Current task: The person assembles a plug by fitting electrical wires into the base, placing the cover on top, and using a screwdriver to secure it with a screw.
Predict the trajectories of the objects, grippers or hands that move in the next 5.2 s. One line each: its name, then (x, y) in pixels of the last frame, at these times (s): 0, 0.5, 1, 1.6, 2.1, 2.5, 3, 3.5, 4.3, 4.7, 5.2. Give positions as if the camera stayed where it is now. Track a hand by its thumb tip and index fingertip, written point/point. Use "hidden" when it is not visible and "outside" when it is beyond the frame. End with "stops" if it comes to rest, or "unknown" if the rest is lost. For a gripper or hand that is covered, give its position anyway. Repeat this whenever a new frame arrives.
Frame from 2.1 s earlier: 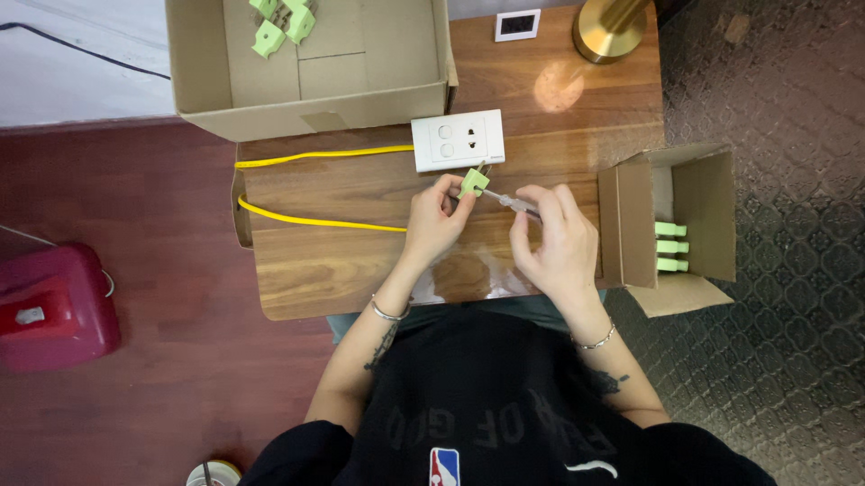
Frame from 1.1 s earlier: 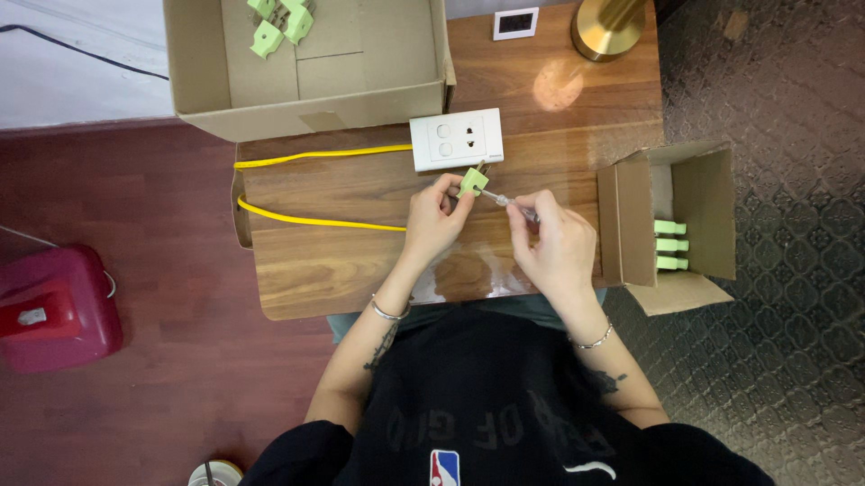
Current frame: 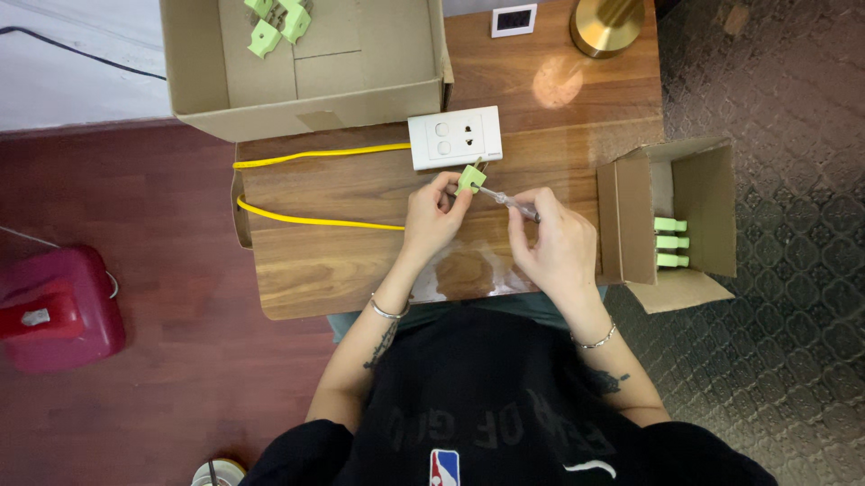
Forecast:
clear-handled screwdriver: (511, 203) (512, 202) (514, 205) (511, 202) (510, 203) (509, 204) (511, 206) (515, 204) (545, 151) stops
right hand: (514, 214)/(518, 204) (511, 208)/(528, 207) (516, 217)/(516, 200) (513, 214)/(516, 204) (509, 206)/(520, 207) (510, 200)/(523, 213) (508, 197)/(528, 217) (513, 197)/(530, 216) (543, 160)/(557, 161) (542, 164)/(554, 161) (539, 167)/(549, 156)

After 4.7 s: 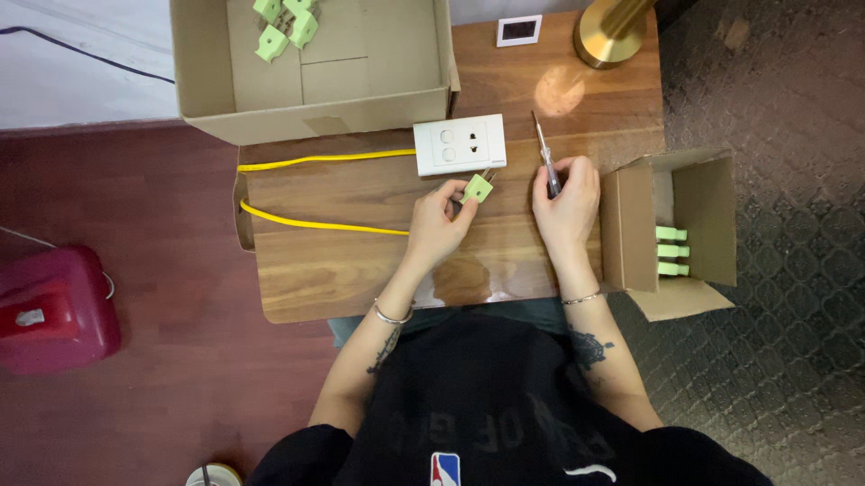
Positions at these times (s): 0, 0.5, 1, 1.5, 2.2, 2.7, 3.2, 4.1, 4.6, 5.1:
light green plug: (478, 189) (479, 188) (483, 194) (480, 182) (490, 130) (484, 132) stops
yellow cable: (327, 227) (328, 227) (327, 225) (333, 208) (357, 166) stops
left hand: (472, 203)/(471, 191) (471, 204)/(471, 192) (474, 208)/(474, 205) (472, 198)/(475, 184) (461, 162)/(432, 136) (465, 159)/(435, 134) (464, 159)/(443, 131) (453, 159)/(446, 137) stops
right hand: (545, 172)/(558, 169) (543, 175)/(553, 164) (485, 212)/(472, 205) (486, 177)/(478, 169) (483, 135)/(486, 119) (472, 142)/(479, 122) stops

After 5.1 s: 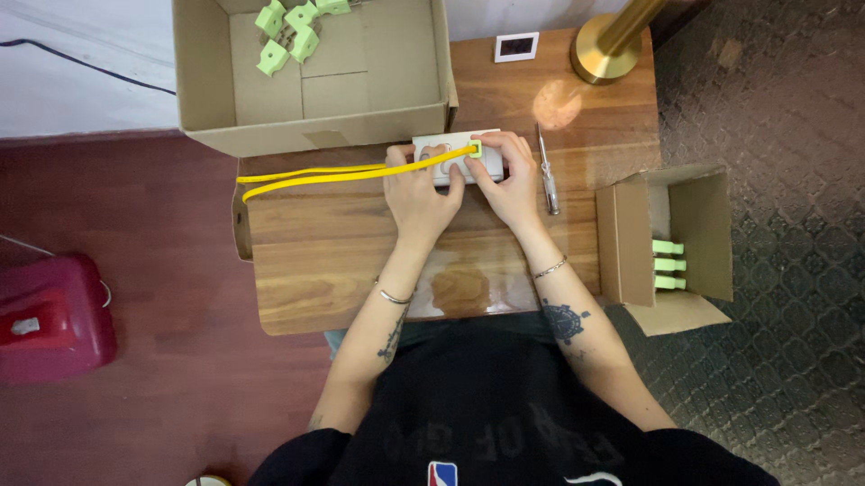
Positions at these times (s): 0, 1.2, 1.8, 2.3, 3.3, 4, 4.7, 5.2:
left hand: (453, 172)/(441, 154) (446, 163)/(420, 133) (445, 164)/(425, 136) (440, 164)/(426, 141) (470, 181)/(443, 148) stops

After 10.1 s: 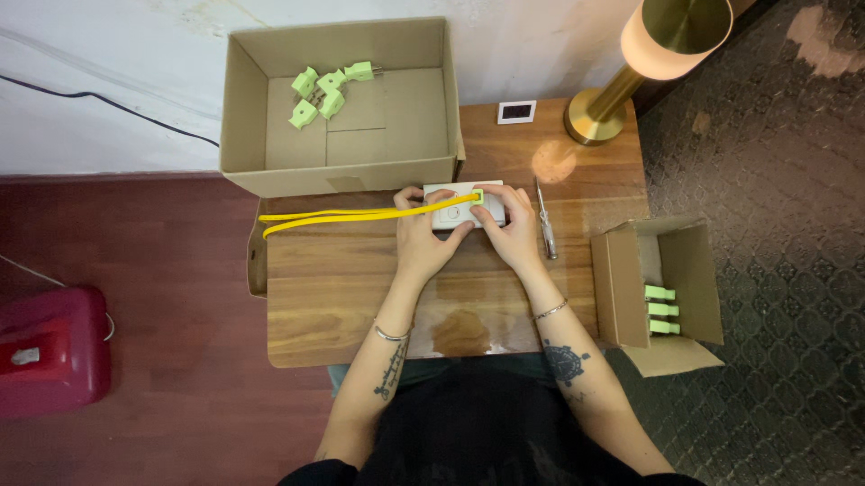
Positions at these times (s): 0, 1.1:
left hand: (474, 225)/(450, 195) (473, 252)/(475, 256)

